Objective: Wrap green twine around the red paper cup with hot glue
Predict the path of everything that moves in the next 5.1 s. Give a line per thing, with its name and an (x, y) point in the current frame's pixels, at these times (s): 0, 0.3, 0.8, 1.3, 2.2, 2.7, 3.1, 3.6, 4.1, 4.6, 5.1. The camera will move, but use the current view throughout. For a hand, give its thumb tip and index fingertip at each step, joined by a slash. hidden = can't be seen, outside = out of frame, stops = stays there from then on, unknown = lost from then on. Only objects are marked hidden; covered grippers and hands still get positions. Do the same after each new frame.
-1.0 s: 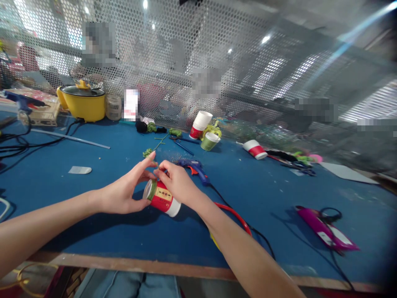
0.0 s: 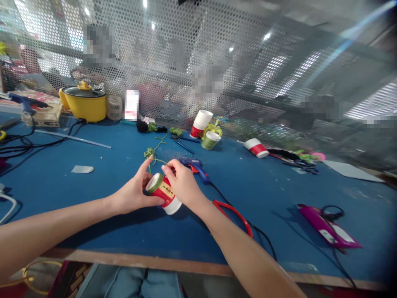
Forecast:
red and white paper cup: (164, 194) (161, 192) (160, 189) (158, 190) (161, 187) (158, 188) (158, 187) (157, 186) (160, 188) (171, 197) (169, 198)
green twine: (154, 159) (155, 158) (155, 156) (156, 158) (155, 154) (154, 153) (155, 152) (154, 157) (155, 157) (152, 149) (153, 161)
left hand: (164, 200)/(152, 157) (164, 194)/(149, 155) (160, 192)/(150, 153) (158, 195)/(150, 150) (158, 186)/(150, 151) (156, 180)/(151, 151) (155, 178)/(151, 151) (157, 182)/(156, 157) (155, 185)/(158, 157) (160, 197)/(167, 164) (158, 197)/(154, 153)
right hand: (163, 166)/(167, 173) (163, 164)/(166, 172) (164, 164)/(167, 173) (163, 167)/(165, 174) (165, 162)/(168, 172) (165, 163)/(167, 172) (166, 163)/(168, 173) (161, 168)/(160, 173) (161, 167)/(161, 173) (144, 135)/(147, 139) (193, 145)/(191, 148)

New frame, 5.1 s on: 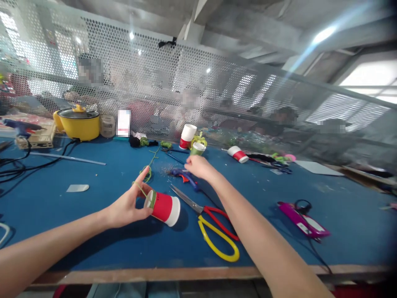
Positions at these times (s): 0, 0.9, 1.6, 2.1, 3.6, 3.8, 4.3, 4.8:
red and white paper cup: (163, 207) (156, 197) (154, 197) (154, 198) stops
blue hot glue gun: (185, 176) (181, 183) (180, 191) (180, 194) (182, 188) stops
left hand: (153, 207)/(147, 166) (147, 197)/(139, 162) (146, 196)/(139, 162) (146, 197)/(140, 162) (146, 201)/(146, 162) stops
right hand: (181, 157)/(179, 160) (177, 195)/(178, 199) (176, 200)/(177, 204) (175, 201)/(177, 204) (177, 196)/(177, 198) stops

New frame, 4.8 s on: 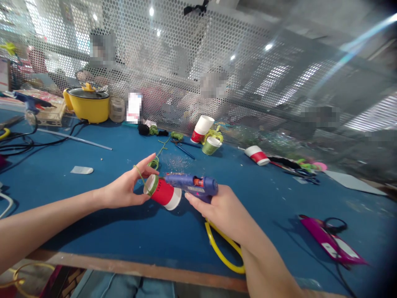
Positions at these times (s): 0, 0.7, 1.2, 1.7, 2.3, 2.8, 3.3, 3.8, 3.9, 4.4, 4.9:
green twine: (154, 164) (154, 163) (153, 163) (152, 163) (153, 163) (154, 163) (151, 163) (145, 162) (137, 166) (158, 164) (160, 163)
blue hot glue gun: (194, 185) (194, 186) (194, 189) (191, 195) (194, 189) (191, 182) (200, 160) (200, 170) stops
left hand: (149, 194)/(155, 153) (150, 195)/(156, 154) (150, 194)/(152, 152) (151, 193)/(151, 150) (150, 194)/(153, 152) (151, 195)/(154, 153) (149, 191)/(149, 149) (150, 192)/(148, 148) (149, 192)/(149, 147) (151, 196)/(152, 152) (152, 199)/(156, 154)
right hand: (187, 193)/(188, 198) (187, 194)/(185, 196) (186, 197)/(186, 200) (184, 202)/(184, 204) (186, 197)/(188, 203) (183, 190)/(185, 196) (197, 161)/(201, 171) (150, 170)/(152, 170) (141, 175)/(142, 179) (161, 161)/(165, 165) (163, 164)/(167, 170)

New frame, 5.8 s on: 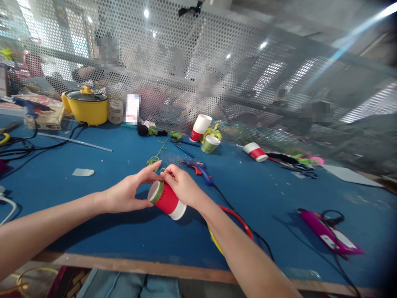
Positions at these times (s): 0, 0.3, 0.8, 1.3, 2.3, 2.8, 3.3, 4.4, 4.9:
red and white paper cup: (167, 200) (167, 201) (162, 202) (159, 202) (158, 200) (165, 202) (167, 206) (168, 208) (166, 202)
green twine: (155, 162) (155, 163) (154, 165) (153, 164) (153, 163) (162, 163) (146, 139) (141, 157) (144, 159)
left hand: (152, 203)/(162, 162) (152, 205)/(163, 165) (161, 211)/(160, 179) (160, 205)/(159, 178) (152, 196)/(158, 172) (154, 200)/(158, 174) (154, 207)/(166, 179) (155, 207)/(156, 160) (153, 203)/(154, 157)
right hand: (161, 172)/(167, 180) (162, 172)/(167, 180) (161, 176)/(161, 182) (159, 177)/(159, 183) (158, 179)/(159, 184) (163, 150)/(164, 157) (138, 121)/(139, 123) (192, 144)/(195, 148) (200, 172)/(203, 166)

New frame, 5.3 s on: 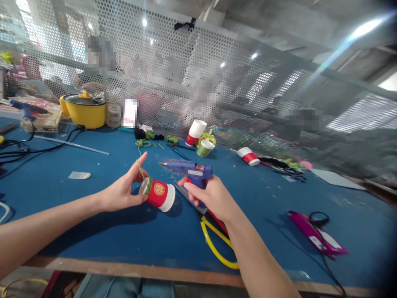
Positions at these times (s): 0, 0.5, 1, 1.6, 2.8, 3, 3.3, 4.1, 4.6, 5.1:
blue hot glue gun: (191, 171) (184, 188) (183, 189) (185, 185) (187, 184) (185, 181) (186, 184) (185, 191) (186, 183) (192, 169)
right hand: (184, 183)/(183, 183) (178, 198)/(179, 202) (178, 196)/(179, 200) (179, 194)/(179, 199) (180, 193)/(180, 199) (180, 191)/(181, 197) (180, 194)/(182, 201) (180, 201)/(182, 206) (179, 191)/(181, 199) (188, 179)/(192, 182)

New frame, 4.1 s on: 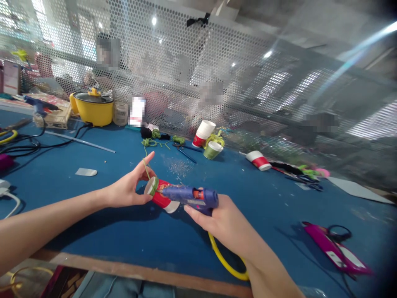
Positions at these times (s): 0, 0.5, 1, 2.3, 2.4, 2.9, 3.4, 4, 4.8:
green twine: (145, 161) (146, 162) (145, 161) (153, 163) (154, 162) (151, 164) (154, 167) stops
blue hot glue gun: (194, 196) (195, 187) (201, 172) (207, 176) stops
left hand: (152, 196)/(153, 152) (151, 200)/(156, 154) (151, 199)/(153, 153) (152, 197)/(154, 153) (152, 197)/(154, 153) (152, 199)/(155, 155) (151, 201)/(156, 156) (152, 201)/(157, 157) (154, 202)/(160, 159)
right hand: (187, 205)/(188, 211) (186, 195)/(188, 203) (196, 182)/(200, 186) (160, 174)/(166, 181) (160, 174)/(170, 181) (157, 170)/(165, 177) (157, 168)/(164, 175) (157, 169)/(164, 176) (157, 176)/(162, 184)

